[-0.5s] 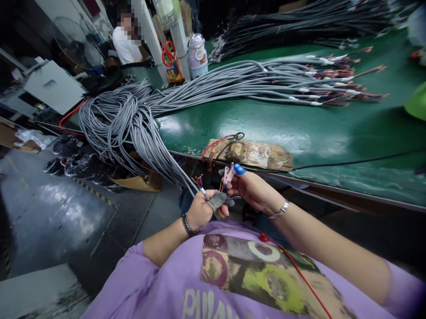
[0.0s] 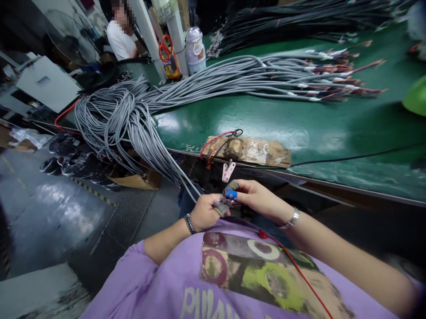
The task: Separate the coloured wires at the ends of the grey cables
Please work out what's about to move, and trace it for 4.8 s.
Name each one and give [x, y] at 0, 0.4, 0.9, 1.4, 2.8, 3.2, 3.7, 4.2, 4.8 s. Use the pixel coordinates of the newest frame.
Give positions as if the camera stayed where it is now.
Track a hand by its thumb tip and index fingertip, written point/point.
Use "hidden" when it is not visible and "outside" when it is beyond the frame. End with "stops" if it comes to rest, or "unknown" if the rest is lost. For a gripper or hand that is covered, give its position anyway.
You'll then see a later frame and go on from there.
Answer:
grey cables with coloured wire ends: [197, 193] [195, 193] [197, 191] [196, 190] [195, 190] [193, 188] [195, 185] stops
left hand: [232, 206]/[229, 213] [232, 214]/[224, 220] [234, 200]/[230, 211] [227, 196]/[230, 205] [226, 194]/[227, 205] [221, 196]/[229, 206] [227, 190]/[233, 202] [232, 193]/[238, 206] [232, 191]/[237, 204]
right hand: [227, 196]/[230, 197] [223, 203]/[225, 206] [227, 192]/[230, 198] [223, 187]/[229, 193] [224, 191]/[229, 194] [239, 172]/[235, 183] [230, 159]/[224, 174] stops

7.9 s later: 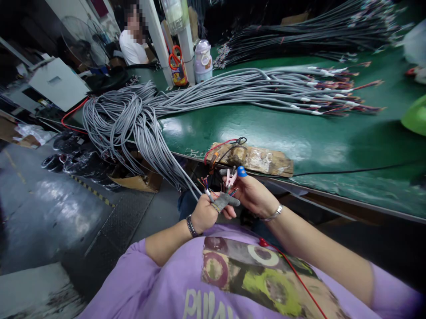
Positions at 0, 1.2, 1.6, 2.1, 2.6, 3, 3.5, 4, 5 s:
left hand: [232, 196]/[237, 204] [230, 205]/[230, 217] [231, 204]/[232, 218] [232, 196]/[239, 206] [232, 195]/[238, 205] [230, 201]/[236, 207] [227, 192]/[235, 199] [233, 196]/[236, 204] [230, 202]/[231, 214]
right hand: [237, 167]/[228, 179] [229, 196]/[230, 199] [227, 197]/[230, 199] [238, 167]/[229, 179] [238, 165]/[228, 176] [234, 173]/[227, 179] [234, 169]/[230, 178] [236, 170]/[228, 176] [232, 190]/[232, 196]

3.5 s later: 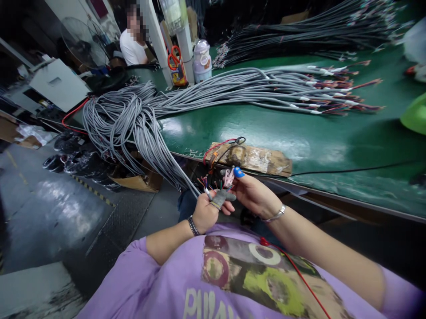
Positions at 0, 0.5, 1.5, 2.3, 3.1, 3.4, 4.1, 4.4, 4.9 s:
left hand: [226, 192]/[233, 198] [231, 195]/[235, 203] [228, 201]/[230, 213] [231, 200]/[230, 216] [231, 193]/[238, 206] [231, 194]/[238, 206] [237, 210]/[232, 222] [236, 207]/[231, 222] [240, 212]/[234, 224]
right hand: [232, 168]/[229, 177] [234, 169]/[226, 176] [230, 189]/[231, 195] [225, 194]/[228, 197] [235, 169]/[228, 184] [235, 166]/[224, 178] [228, 200]/[235, 203] [229, 194]/[234, 200] [226, 200]/[232, 202]

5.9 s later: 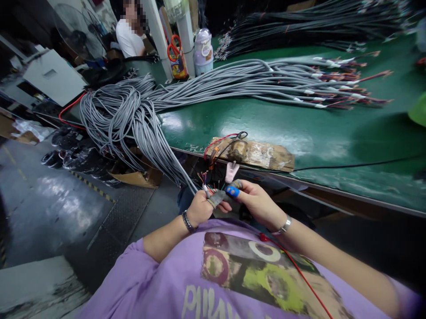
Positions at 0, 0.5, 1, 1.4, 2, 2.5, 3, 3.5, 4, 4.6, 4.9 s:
left hand: [227, 193]/[228, 204] [229, 198]/[229, 210] [231, 190]/[237, 201] [232, 189]/[239, 201] [231, 197]/[237, 208] [232, 191]/[238, 200] [231, 194]/[236, 202] [235, 204]/[231, 215] [227, 196]/[234, 205] [228, 195]/[233, 206] [230, 189]/[237, 201]
right hand: [228, 190]/[233, 195] [231, 189]/[232, 194] [232, 172]/[231, 181] [236, 161]/[226, 173] [236, 163]/[227, 173] [238, 165]/[224, 176] [239, 163]/[226, 175] [224, 195]/[226, 195] [234, 184]/[237, 190] [236, 179]/[232, 187] [237, 166]/[229, 179]

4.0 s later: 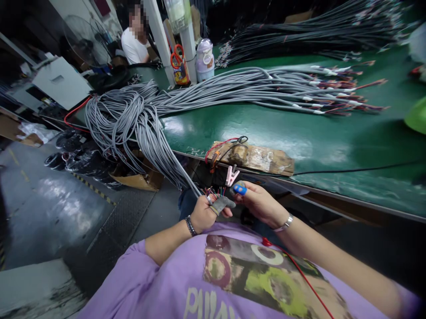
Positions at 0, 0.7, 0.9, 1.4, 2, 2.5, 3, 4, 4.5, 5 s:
left hand: [228, 199]/[235, 208] [229, 198]/[234, 209] [231, 192]/[238, 204] [232, 190]/[239, 201] [232, 193]/[238, 203] [233, 196]/[239, 206] [232, 192]/[237, 202] [230, 194]/[235, 204] [232, 192]/[238, 203] [230, 196]/[235, 205]
right hand: [235, 187]/[238, 193] [237, 182]/[233, 191] [237, 170]/[230, 183] [242, 167]/[229, 179] [241, 163]/[229, 174] [236, 168]/[229, 175] stops

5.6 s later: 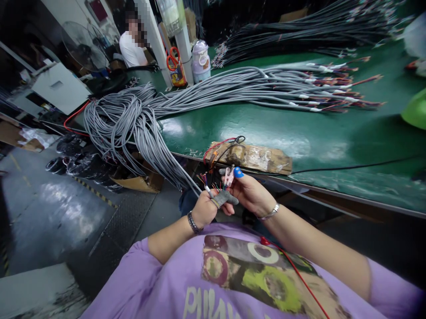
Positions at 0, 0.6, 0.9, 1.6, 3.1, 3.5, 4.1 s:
grey cables with coloured wire ends: [199, 190] [198, 192] [197, 194] [197, 193] [193, 197] stops
left hand: [230, 192]/[237, 204] [228, 199]/[233, 210] [232, 202]/[230, 217] [229, 199]/[231, 211] [224, 210]/[224, 215] [226, 211]/[228, 211] [228, 208]/[224, 217]
right hand: [234, 169]/[227, 176] [238, 177]/[228, 186] [225, 196]/[218, 197] [229, 195]/[231, 199] unknown

